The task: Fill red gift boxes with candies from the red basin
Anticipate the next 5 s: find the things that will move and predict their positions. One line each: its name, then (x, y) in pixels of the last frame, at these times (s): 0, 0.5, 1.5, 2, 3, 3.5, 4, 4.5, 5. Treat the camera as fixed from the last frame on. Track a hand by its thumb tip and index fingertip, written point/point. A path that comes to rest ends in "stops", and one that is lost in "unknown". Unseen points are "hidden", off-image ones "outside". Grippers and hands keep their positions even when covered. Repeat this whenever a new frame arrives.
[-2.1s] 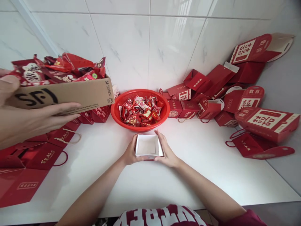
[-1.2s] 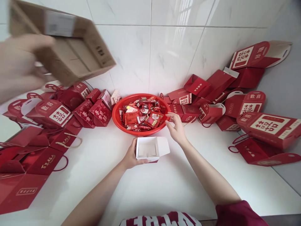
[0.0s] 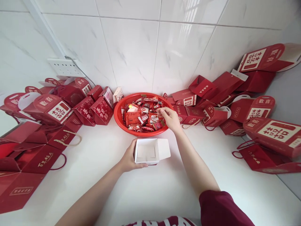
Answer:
small red gift box with white interior: (147, 152) (147, 155) (148, 156) (147, 156) (147, 154) (148, 153) (148, 155) (149, 156) (150, 157)
small red candy with gold edge: hidden (161, 122) (147, 156) (147, 156) (147, 156) (147, 156) (147, 156) hidden hidden
small red and white candy: hidden hidden hidden (152, 118) (139, 156) (139, 156) (139, 156) (139, 156) hidden
red candy packet with white and yellow print: hidden hidden hidden hidden (148, 125) (149, 119) (147, 139) (149, 155) (149, 155)
left hand: (148, 167)/(143, 140) (145, 170)/(142, 141) (146, 173)/(140, 139) (146, 174)/(137, 140) (146, 169)/(140, 139) (147, 169)/(141, 138) (148, 168)/(143, 139) (134, 166)/(132, 139) (142, 172)/(142, 152)
right hand: (161, 110)/(157, 111) (161, 125)/(158, 122) (148, 123)/(143, 119) (154, 118)/(148, 115) (149, 129)/(148, 125) (152, 123)/(150, 118) (151, 140)/(149, 135) (177, 148)/(172, 145) (160, 178)/(159, 151)

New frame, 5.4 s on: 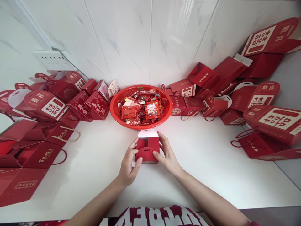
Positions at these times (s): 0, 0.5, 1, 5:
small red gift box with white interior: (148, 149) (145, 153) (122, 154) hidden
left hand: (139, 158)/(140, 152) (134, 156)/(137, 145) (125, 164)/(124, 148) (128, 147)/(132, 139)
right hand: (154, 151)/(158, 135) (152, 161)/(148, 148) (152, 167)/(147, 154) unknown

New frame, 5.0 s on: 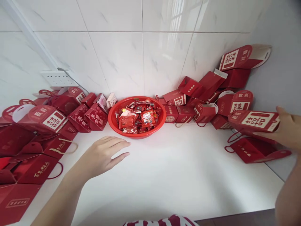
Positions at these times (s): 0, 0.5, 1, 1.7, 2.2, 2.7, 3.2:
red gift box with rope handles: hidden (165, 148) (148, 154) (147, 157) (145, 160) (146, 162) (147, 167)
left hand: (127, 154)/(130, 146) (143, 172)/(147, 150) (136, 160)/(149, 152) (132, 159)/(142, 156) (134, 160)/(137, 166) (140, 166)/(143, 166) (142, 197)/(149, 157)

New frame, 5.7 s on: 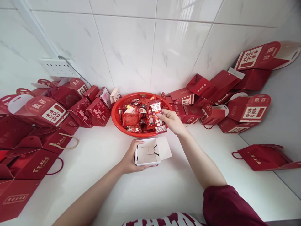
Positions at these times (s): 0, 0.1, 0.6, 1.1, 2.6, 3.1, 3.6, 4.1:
long red and white snack packet: (158, 118) (159, 123) (156, 148) (153, 151) (150, 116) stops
red square candy packet with gold print: hidden hidden hidden hidden (149, 137) (149, 155) stops
right hand: (157, 114)/(153, 114) (157, 120)/(153, 120) (157, 146)/(149, 137) (158, 146)/(148, 139) (149, 137)/(148, 136) (152, 146)/(156, 148) (149, 133)/(145, 136) (142, 125)/(132, 123)

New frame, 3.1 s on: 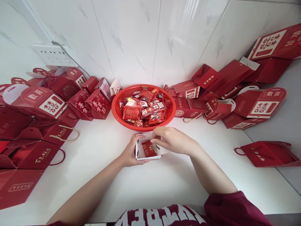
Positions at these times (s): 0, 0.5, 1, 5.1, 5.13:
red candy with floral wrapper: hidden hidden (133, 119) (146, 152) (146, 152)
right hand: (153, 140)/(156, 142) (150, 127)/(146, 130) (142, 119)/(132, 116) (153, 139)/(151, 135) (153, 139)/(151, 135)

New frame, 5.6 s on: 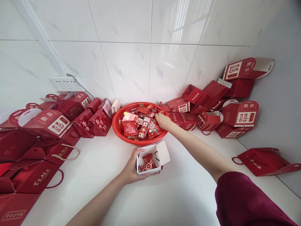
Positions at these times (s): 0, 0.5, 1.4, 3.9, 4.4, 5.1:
dark red wrapped candy: hidden (155, 117) (145, 163) stops
right hand: (155, 124)/(155, 119) (155, 120)/(157, 117) (178, 224)/outside unknown

